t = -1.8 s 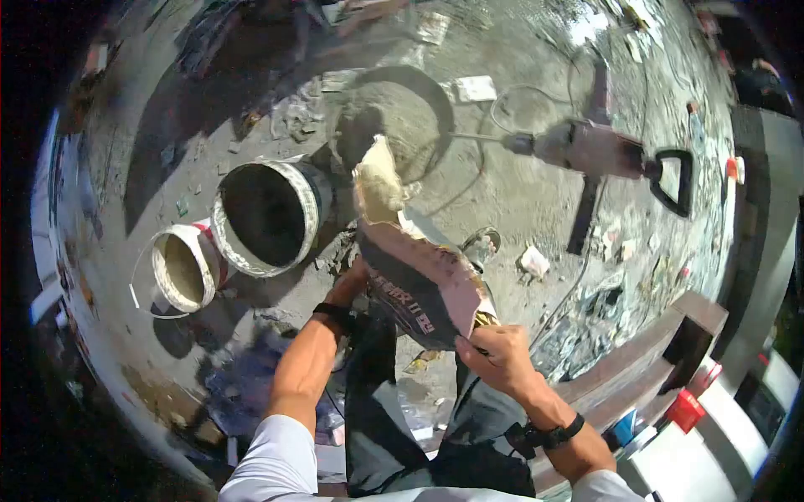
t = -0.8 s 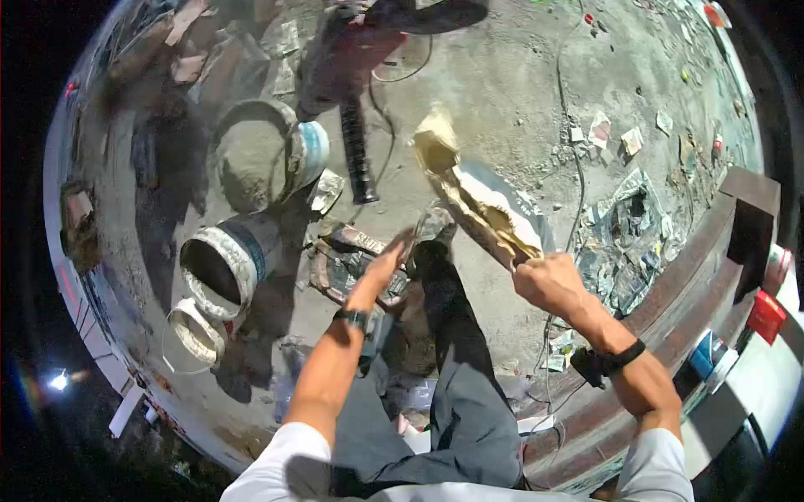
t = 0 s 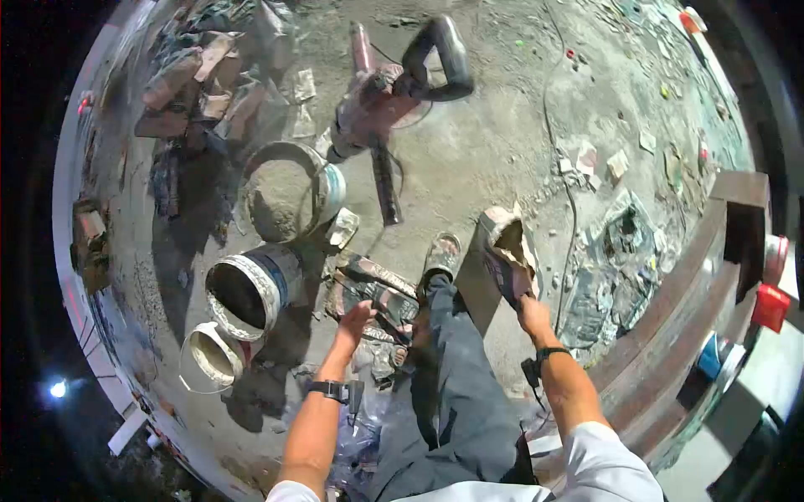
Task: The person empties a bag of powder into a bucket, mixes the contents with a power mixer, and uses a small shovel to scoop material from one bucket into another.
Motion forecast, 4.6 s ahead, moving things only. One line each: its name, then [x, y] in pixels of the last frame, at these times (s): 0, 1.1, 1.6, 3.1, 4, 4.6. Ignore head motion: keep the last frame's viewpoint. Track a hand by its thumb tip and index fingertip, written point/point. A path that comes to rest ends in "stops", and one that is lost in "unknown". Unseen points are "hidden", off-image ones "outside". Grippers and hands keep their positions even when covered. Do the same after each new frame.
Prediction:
torn paper powder bag: [507, 256] [462, 225] [462, 225] hidden hidden hidden
red and grey power mixer: [373, 109] [362, 224] [367, 247] [334, 318] [252, 316] [278, 300]
left hand: [360, 305]/[369, 301] [345, 301]/[344, 282] [353, 317]/[352, 305] [309, 370]/[315, 351] [282, 388]/[279, 360] [290, 362]/[284, 349]
right hand: [521, 305]/[522, 304] [425, 183]/[395, 170] [414, 208]/[400, 201] [382, 252]/[381, 244] [254, 246]/[259, 236] [313, 252]/[313, 244]

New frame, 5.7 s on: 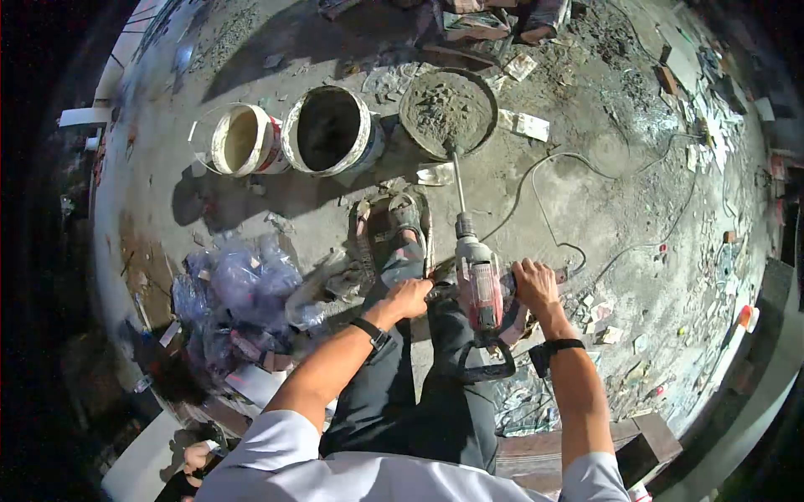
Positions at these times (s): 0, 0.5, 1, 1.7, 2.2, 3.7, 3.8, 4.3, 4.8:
red and grey power mixer: [479, 286] [478, 293] [485, 304] [467, 192] [466, 216] [505, 288] [509, 287] [514, 282] [404, 235]
left hand: [418, 298]/[422, 292] [420, 312]/[423, 304] [427, 336]/[432, 314] [403, 258]/[410, 238] [406, 254]/[404, 247] [446, 322]/[444, 301] [451, 322]/[447, 301] [450, 329]/[450, 302] [317, 251]/[322, 237]
right hand: [519, 277]/[519, 270] [524, 286]/[523, 274] [534, 280]/[535, 272] [529, 155]/[523, 147] [515, 186]/[508, 180] [543, 272]/[541, 266] [550, 266]/[548, 259] [568, 253]/[564, 246] [479, 245]/[477, 229]

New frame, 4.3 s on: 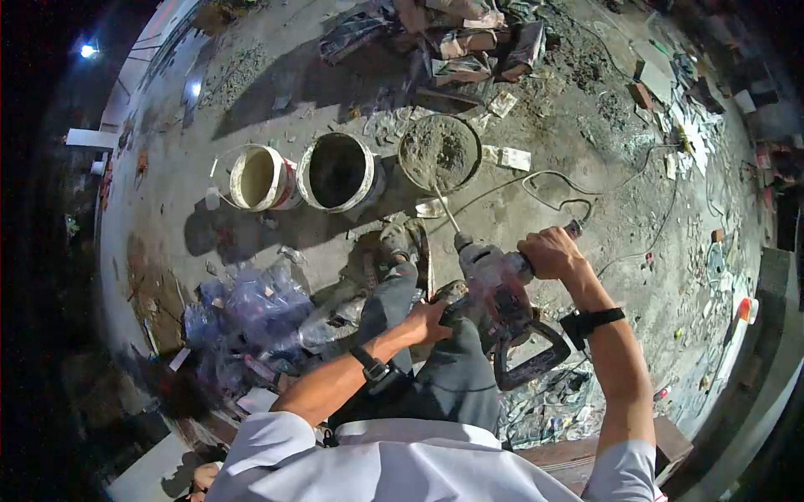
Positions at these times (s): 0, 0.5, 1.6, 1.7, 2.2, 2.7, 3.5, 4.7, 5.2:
red and grey power mixer: [495, 287] [407, 253] [360, 248] [359, 252] [348, 271] [347, 284] [351, 294] [463, 251] [479, 261]
left hand: [448, 331]/[446, 310] [341, 268]/[344, 258] [323, 217]/[331, 216] [322, 223]/[330, 223] [315, 245]/[319, 243] [312, 261]/[318, 258] [311, 279]/[317, 273] [408, 265]/[407, 264] [432, 274]/[432, 272]
right hand: [534, 259]/[531, 254] [461, 256]/[460, 245] [390, 268]/[393, 262] [390, 271]/[394, 265] [379, 284]/[382, 281] [377, 295]/[379, 293] [389, 306]/[391, 303] [505, 236]/[501, 231] [511, 244]/[511, 240]

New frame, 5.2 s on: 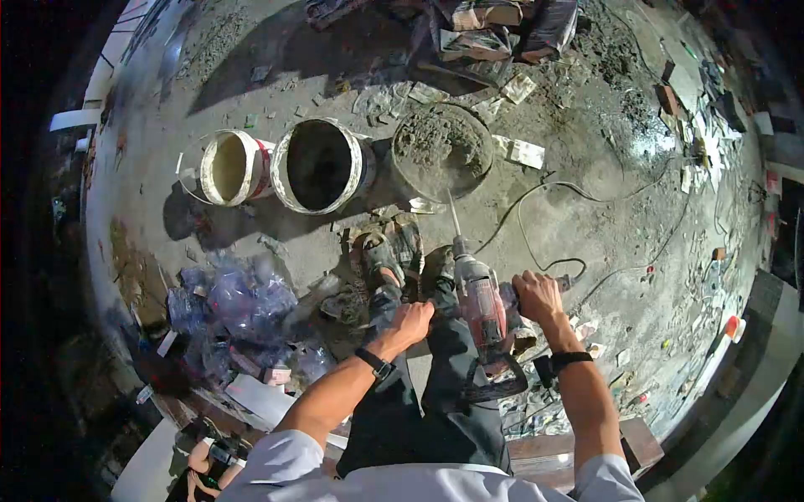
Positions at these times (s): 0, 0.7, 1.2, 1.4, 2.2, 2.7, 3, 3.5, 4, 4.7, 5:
red and grey power mixer: [481, 305] [482, 330] [477, 340] [476, 344] [434, 363] [441, 334] [464, 288] [503, 290] [503, 297] [509, 318] [510, 322]
left hand: [426, 315]/[426, 311] [430, 343]/[430, 340] [421, 354]/[421, 350] [424, 362]/[423, 355] [390, 369]/[392, 358] [408, 376]/[406, 352] [406, 328]/[398, 308] [444, 319]/[442, 310] [448, 325]/[450, 308] [463, 351]/[460, 338] [464, 354]/[461, 340]
right hand: [521, 289]/[520, 284] [520, 322]/[519, 306] [517, 332]/[514, 314] [516, 334]/[512, 319] [477, 363]/[479, 358] [485, 310]/[491, 299] [517, 276]/[515, 267] [541, 279]/[540, 272] [538, 282]/[538, 276] [544, 304]/[543, 299] [544, 308]/[544, 302]

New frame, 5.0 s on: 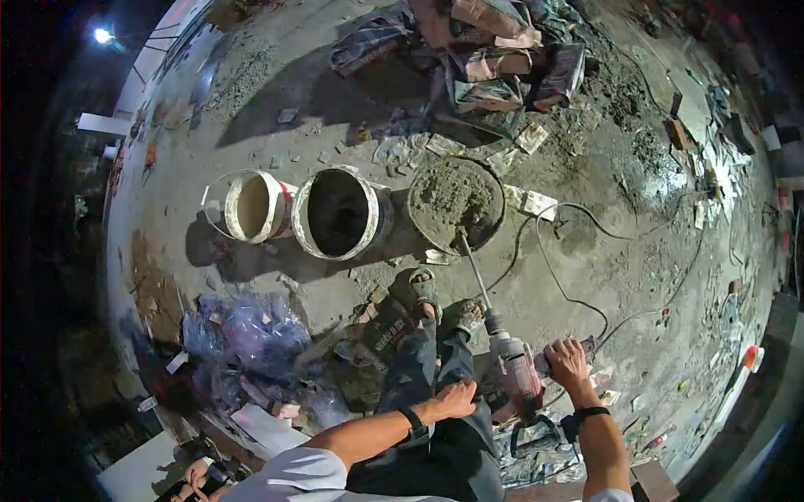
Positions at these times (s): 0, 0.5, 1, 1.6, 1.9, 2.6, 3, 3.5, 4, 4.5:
red and grey power mixer: [516, 371] [513, 379] [501, 385] [470, 326] [434, 306] [380, 324] [378, 337] [361, 355] [355, 359] [349, 361]
left hand: [470, 402]/[468, 388] [467, 408]/[466, 394] [453, 414]/[448, 397] [409, 354]/[402, 329] [366, 306]/[368, 290] [330, 302]/[335, 299] [335, 313]/[339, 312] [324, 328]/[327, 326] [323, 332]/[326, 329] [319, 336]/[324, 334]
right hand: [550, 358]/[551, 352] [548, 365]/[548, 359] [546, 371]/[547, 363] [535, 306]/[533, 296] [489, 323]/[490, 312] [420, 343]/[424, 338] [413, 354]/[421, 348] [393, 374]/[397, 371] [386, 379]/[388, 377] [382, 382]/[384, 378]

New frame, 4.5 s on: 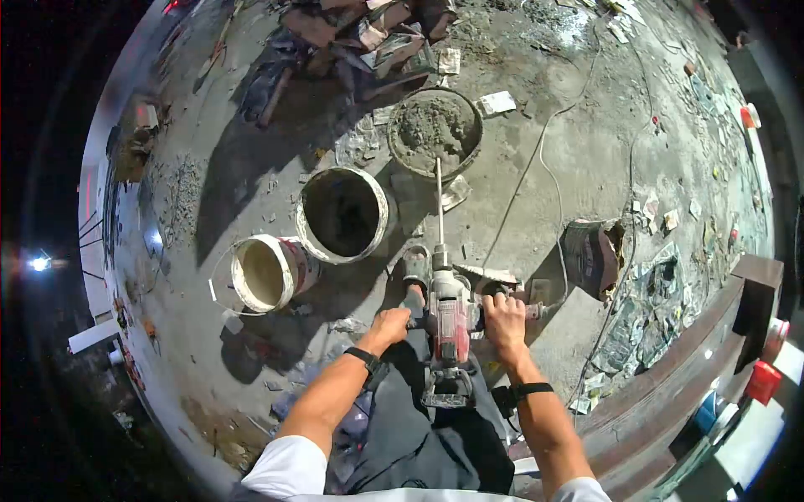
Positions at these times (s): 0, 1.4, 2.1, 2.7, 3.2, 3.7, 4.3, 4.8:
red and grey power mixer: [448, 320] [488, 264] [449, 135] [484, 91] [497, 63] [518, 51] [528, 113] [525, 140]
left hand: [402, 324]/[406, 318] [403, 300]/[405, 294] [417, 229]/[413, 230] [474, 146]/[452, 160] [505, 140]/[476, 160] [523, 104]/[498, 119] [446, 174]/[450, 168] [438, 224]/[453, 214]
right hand: [493, 310]/[492, 304] [559, 233]/[556, 223] [484, 63]/[486, 58] [519, 46]/[513, 43] [526, 2]/[520, 3] [549, 15]/[543, 15] [601, 84]/[596, 80] [572, 75]/[564, 71]

